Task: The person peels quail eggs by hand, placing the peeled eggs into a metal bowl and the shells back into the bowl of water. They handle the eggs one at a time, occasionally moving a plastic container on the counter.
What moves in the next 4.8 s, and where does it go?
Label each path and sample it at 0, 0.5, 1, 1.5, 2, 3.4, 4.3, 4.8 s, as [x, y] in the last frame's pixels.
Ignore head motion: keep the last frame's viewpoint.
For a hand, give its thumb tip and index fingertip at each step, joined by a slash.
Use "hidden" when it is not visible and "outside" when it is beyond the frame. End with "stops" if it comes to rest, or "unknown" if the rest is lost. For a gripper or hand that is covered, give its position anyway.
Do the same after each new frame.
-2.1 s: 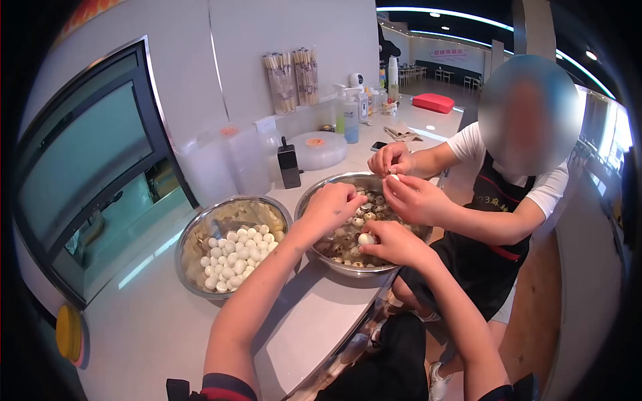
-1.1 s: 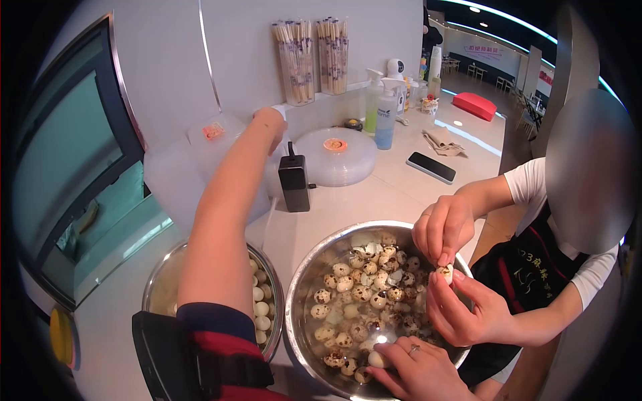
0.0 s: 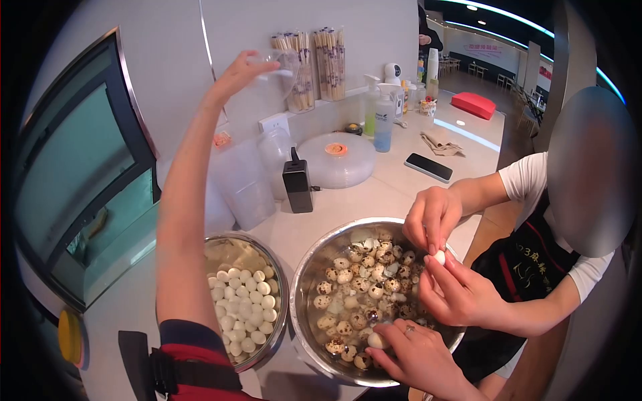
clear plastic container: [274, 72] [123, 354] outside outside [184, 230] [295, 258] stops
peeled white quail egg: [377, 341] [372, 336] outside outside [160, 255] hidden hidden hidden
left hand: [275, 64]/[255, 56] [97, 379]/[109, 342] outside/[173, 385] outside/[170, 383] outside/[115, 346] [344, 345]/[344, 336] [359, 325]/[352, 316] [378, 308]/[361, 318]
right hand: [371, 352]/[380, 334] [360, 353]/[368, 336] outside/[192, 398] [203, 390]/[200, 381] [220, 216]/[234, 217] [388, 327]/[384, 324] [367, 331]/[364, 315] [368, 322]/[373, 301]

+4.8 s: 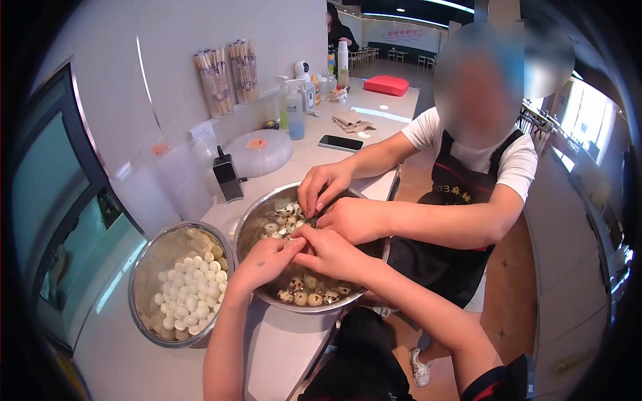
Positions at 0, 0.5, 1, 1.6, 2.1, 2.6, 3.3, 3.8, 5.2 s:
quail egg: [298, 241] [293, 239] hidden hidden [286, 252] [297, 243] [294, 237] [295, 237] [287, 232]
left hand: [301, 241]/[294, 258] [293, 231]/[293, 257] [284, 225]/[294, 245] [275, 223]/[285, 243] [281, 229]/[285, 238] [291, 235]/[294, 232] [289, 235]/[292, 229] [292, 236]/[291, 228] [281, 230]/[290, 221]
right hand: [296, 254]/[296, 237] [292, 253]/[297, 238] [297, 245]/[296, 238] [299, 240]/[301, 239] [297, 242]/[300, 238] [303, 234]/[306, 230] [303, 235]/[304, 231] [304, 230]/[306, 229] [301, 235]/[299, 226]

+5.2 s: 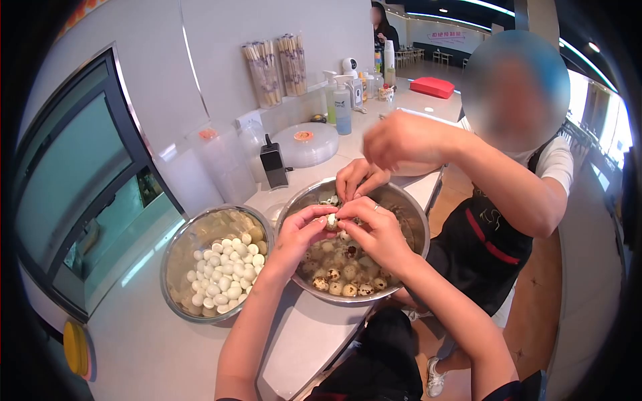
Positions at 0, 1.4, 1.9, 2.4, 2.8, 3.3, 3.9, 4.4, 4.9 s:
quail egg: [332, 221] [333, 218] [335, 219] [336, 217] [335, 219] [339, 222] [337, 228] [340, 237] [337, 230]
left hand: [327, 218]/[336, 210] [324, 215]/[334, 207] [335, 221]/[337, 208] [331, 218]/[338, 205] [328, 219]/[335, 205] [332, 222]/[339, 209] [328, 221]/[340, 215] [342, 233]/[343, 220] [332, 223]/[338, 212]
right hand: [346, 224]/[345, 215] [341, 225]/[345, 216] [350, 218]/[352, 216] [352, 218]/[354, 217] [359, 209]/[362, 209] [350, 220]/[353, 216] [357, 213]/[360, 213] [366, 205]/[369, 204] [347, 225]/[349, 219]

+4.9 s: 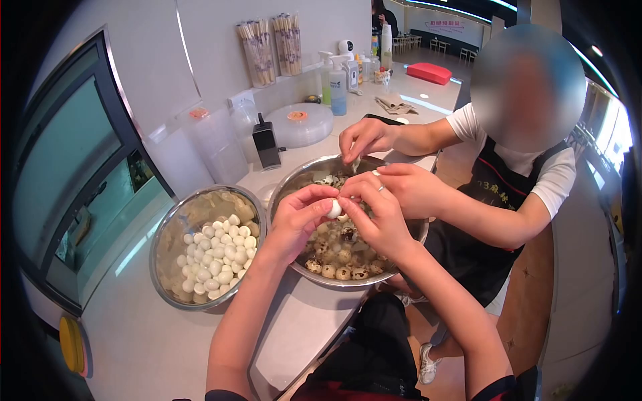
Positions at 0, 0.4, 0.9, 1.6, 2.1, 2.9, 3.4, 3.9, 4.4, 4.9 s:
left hand: [329, 201]/[335, 190] [331, 200]/[330, 195] [333, 208]/[336, 197] [336, 204]/[332, 195] [333, 208]/[335, 199] [331, 206]/[334, 191] [324, 197]/[330, 195] [336, 205]/[338, 185] [335, 211]/[337, 183] [334, 197]/[349, 200]
right hand: [345, 203]/[347, 197] [346, 201]/[346, 196] [346, 200]/[349, 193] [342, 208]/[348, 198] [342, 209]/[352, 195] [344, 202]/[352, 191] [341, 207]/[347, 196] [353, 190]/[356, 185] [364, 181]/[366, 181] [357, 188]/[359, 188]

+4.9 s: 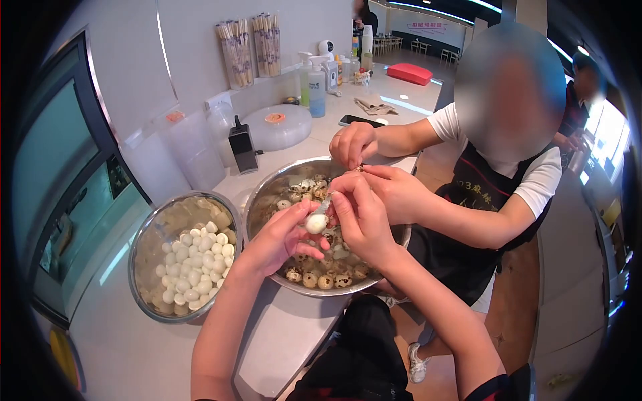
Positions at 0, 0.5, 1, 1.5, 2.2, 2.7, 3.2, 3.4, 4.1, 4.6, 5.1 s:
quail egg: [316, 223] [322, 216] [315, 218] [297, 201] [303, 203] [300, 203] [308, 212] [308, 214] [320, 215] [285, 203] [302, 221]
left hand: [311, 205]/[328, 207] [321, 218]/[321, 207] [317, 216]/[318, 201] [292, 195]/[302, 185] [301, 202]/[308, 187] [290, 197]/[299, 185] [301, 199]/[307, 197] [304, 202]/[309, 202] [313, 211]/[314, 195] [276, 191]/[280, 185] [307, 216]/[304, 213]
right hand: [336, 195]/[337, 194] [351, 184]/[349, 183] [349, 185]/[345, 183] [361, 183]/[357, 178] [317, 216]/[316, 203] [325, 207]/[330, 202] [315, 213]/[325, 200] [320, 211]/[321, 201] [324, 203]/[329, 196] [315, 234]/[316, 223] [321, 250]/[318, 235]

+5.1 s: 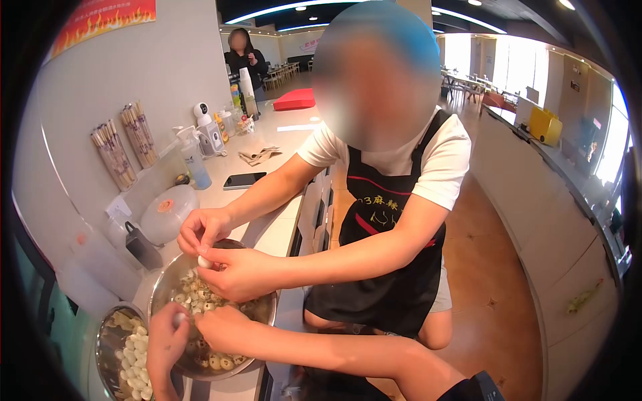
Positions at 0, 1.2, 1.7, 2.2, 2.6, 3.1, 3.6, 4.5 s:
left hand: [180, 315]/[179, 312] [205, 340]/[198, 332] [206, 334]/[201, 330] [190, 334]/[185, 333] [129, 350]/[129, 352] [166, 338]/[167, 332] [182, 338]/[182, 330] [193, 345]/[196, 333]
right hand: [214, 336]/[207, 323] [215, 337]/[214, 336] [224, 343]/[221, 332] [206, 328]/[212, 325] [201, 330]/[207, 326] [208, 319]/[208, 317] [232, 355]/[223, 345] [207, 352]/[196, 336]

